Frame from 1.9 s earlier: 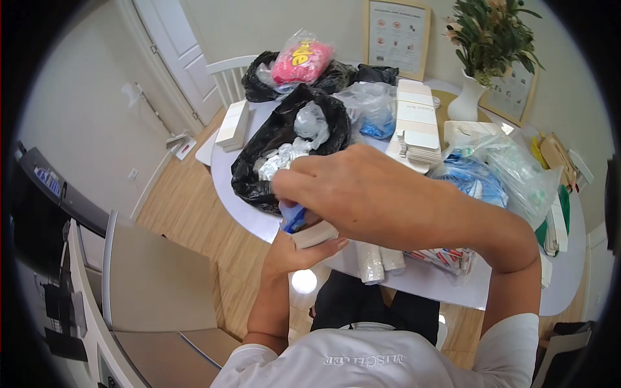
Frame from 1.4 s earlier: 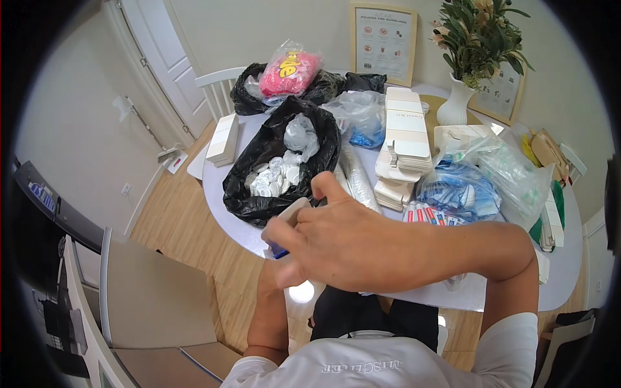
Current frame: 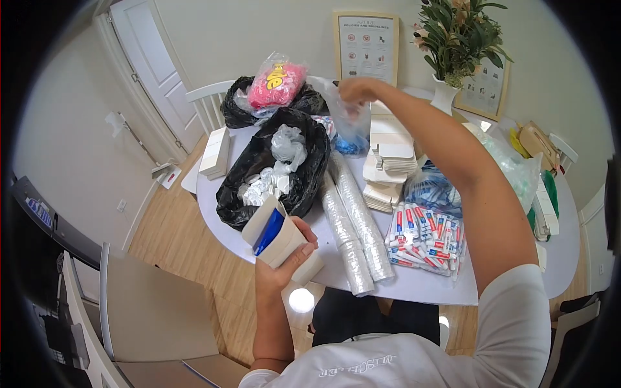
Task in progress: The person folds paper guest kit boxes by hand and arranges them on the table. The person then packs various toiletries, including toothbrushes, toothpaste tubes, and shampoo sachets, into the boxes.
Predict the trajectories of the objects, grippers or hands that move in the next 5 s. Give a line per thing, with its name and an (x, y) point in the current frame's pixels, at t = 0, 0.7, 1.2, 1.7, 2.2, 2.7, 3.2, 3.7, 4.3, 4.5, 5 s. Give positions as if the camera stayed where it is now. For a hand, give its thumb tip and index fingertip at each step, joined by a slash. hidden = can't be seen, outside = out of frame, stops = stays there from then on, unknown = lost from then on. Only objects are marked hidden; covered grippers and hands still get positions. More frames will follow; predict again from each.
white paper guest kit box: (281, 242) (245, 239) (273, 258) (255, 247) (277, 281) (248, 250) (230, 256) (284, 255) (293, 241) (293, 241) (311, 219)
blue shampoo sachet: (269, 232) (194, 197) (225, 213) (252, 225) (275, 235) (229, 236) (187, 235) (255, 213) (259, 205) (259, 206) (301, 172)
clear plastic bag with a few blue sachets: (347, 118) (324, 76) (293, 225) (276, 193) (314, 231) (292, 225) (279, 206) stops
zip bag of mini toothpaste tubes: (325, 126) (325, 126) (325, 126) (325, 126) (325, 126) (325, 126) (324, 129) (324, 130) (310, 114) (311, 106) (341, 120)
left hand: (315, 247)/(304, 228) (224, 219)/(240, 202) (242, 218)/(265, 202) (210, 213)/(233, 184) (280, 285)/(287, 252) (230, 238)/(240, 210) (224, 241)/(218, 228) (286, 253)/(291, 222) (287, 225)/(290, 210) (286, 224)/(290, 209) (314, 190)/(292, 182)
right hand: (337, 102)/(340, 106) (308, 15)/(306, 16) (263, 211)/(262, 183) (312, 195)/(314, 174) (325, 175)/(316, 178) (332, 214)/(325, 181) (308, 114)/(311, 110) (320, 106)/(323, 104) (320, 106)/(324, 107) (313, 80)/(318, 76) (344, 87)/(345, 83)

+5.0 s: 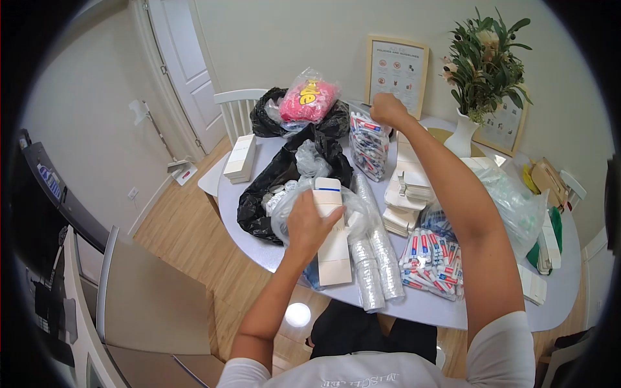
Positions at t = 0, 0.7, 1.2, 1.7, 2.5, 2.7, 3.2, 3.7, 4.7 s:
zip bag of mini toothpaste tubes: (370, 144) (365, 142) (367, 141) (362, 143) (363, 144) (360, 144) (358, 145) (358, 144) (356, 124)
left hand: (341, 208)/(320, 197) (316, 111)/(312, 95) (307, 91)/(305, 82) (316, 112)/(321, 110) (351, 107)/(355, 108) (348, 114)/(346, 112) (336, 121)/(347, 112) (350, 125)/(357, 109) (347, 98)/(339, 91)
right hand: (377, 113)/(377, 109) (377, 128)/(377, 124) (378, 130)/(374, 122) (365, 126)/(360, 122) (361, 116)/(366, 117) (360, 111)/(366, 111) (455, 187)/(458, 185) (473, 272)/(469, 280) (482, 270)/(479, 272)

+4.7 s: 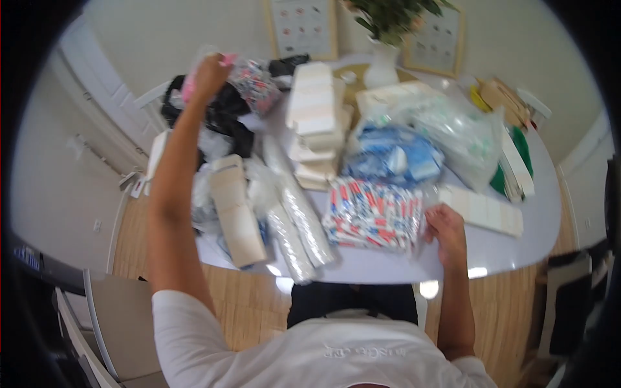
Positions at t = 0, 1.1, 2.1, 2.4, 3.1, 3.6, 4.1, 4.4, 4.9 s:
zip bag of mini toothpaste tubes: (376, 214) (387, 238) (366, 225) (367, 227) (377, 229) (419, 234) (425, 241) (436, 243) (392, 202)
left hand: (232, 63)/(225, 59) (413, 241)/(409, 229) (349, 201)/(348, 199) (354, 200)/(360, 201) (373, 215)/(369, 217) (424, 241)/(421, 238) (447, 249)/(444, 247) (427, 225)/(425, 228) (371, 171)/(372, 175)
right hand: (429, 213)/(427, 215) (451, 235)/(446, 240) (368, 203)/(370, 183) (366, 211)/(370, 201) (390, 207)/(401, 207) (430, 235)/(430, 233) (457, 244)/(456, 245) (463, 224)/(457, 227) (417, 141)/(416, 143)

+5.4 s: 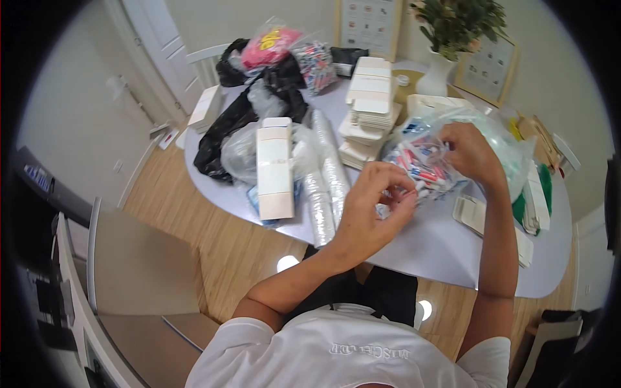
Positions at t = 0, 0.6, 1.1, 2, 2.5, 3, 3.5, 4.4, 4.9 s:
white paper guest kit box: (276, 170) (274, 148) (347, 191) (347, 193) (327, 120) (301, 133) (305, 102) (298, 98) (288, 86)
blue shampoo sachet: hidden (280, 122) (353, 201) (358, 197) (355, 114) (317, 159) (308, 111) (307, 102) (323, 135)
single mini toothpaste tube: hidden (472, 129) (400, 241) (466, 169) (436, 150) (358, 187) (381, 140) hidden hidden
left hand: (406, 196)/(405, 183) (278, 181)/(242, 143) (350, 202)/(339, 150) (347, 197)/(341, 148) (288, 146)/(312, 94) (264, 132)/(311, 104) (279, 56)/(303, 65) (287, 51)/(309, 51) (271, 46)/(299, 49)
right hand: (443, 151)/(444, 145) (486, 126)/(487, 115) (425, 269)/(442, 266) (488, 176)/(471, 152) (457, 157)/(442, 139) (335, 142)/(330, 161) (334, 121)/(352, 117) (351, 102)/(350, 97) (370, 159)/(369, 136)

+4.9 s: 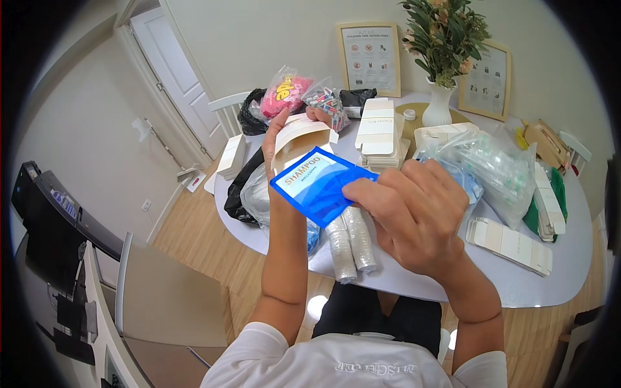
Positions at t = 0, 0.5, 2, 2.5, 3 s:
white paper guest kit box: (301, 142) (303, 149) (292, 156) (303, 160) (322, 165)
blue shampoo sachet: (323, 186) (314, 214) (291, 174) (312, 157) (338, 165)
single mini toothpaste tube: hidden hidden hidden (391, 163) (360, 143)
left hand: (283, 109)/(305, 109) (277, 111)/(303, 113) (261, 123)/(288, 123) (274, 137)/(296, 133) (286, 142)/(312, 143)
right hand: (362, 201)/(354, 184) (358, 226)/(357, 214) (323, 178)/(321, 173) (373, 133)/(367, 137) (360, 132)/(370, 125)

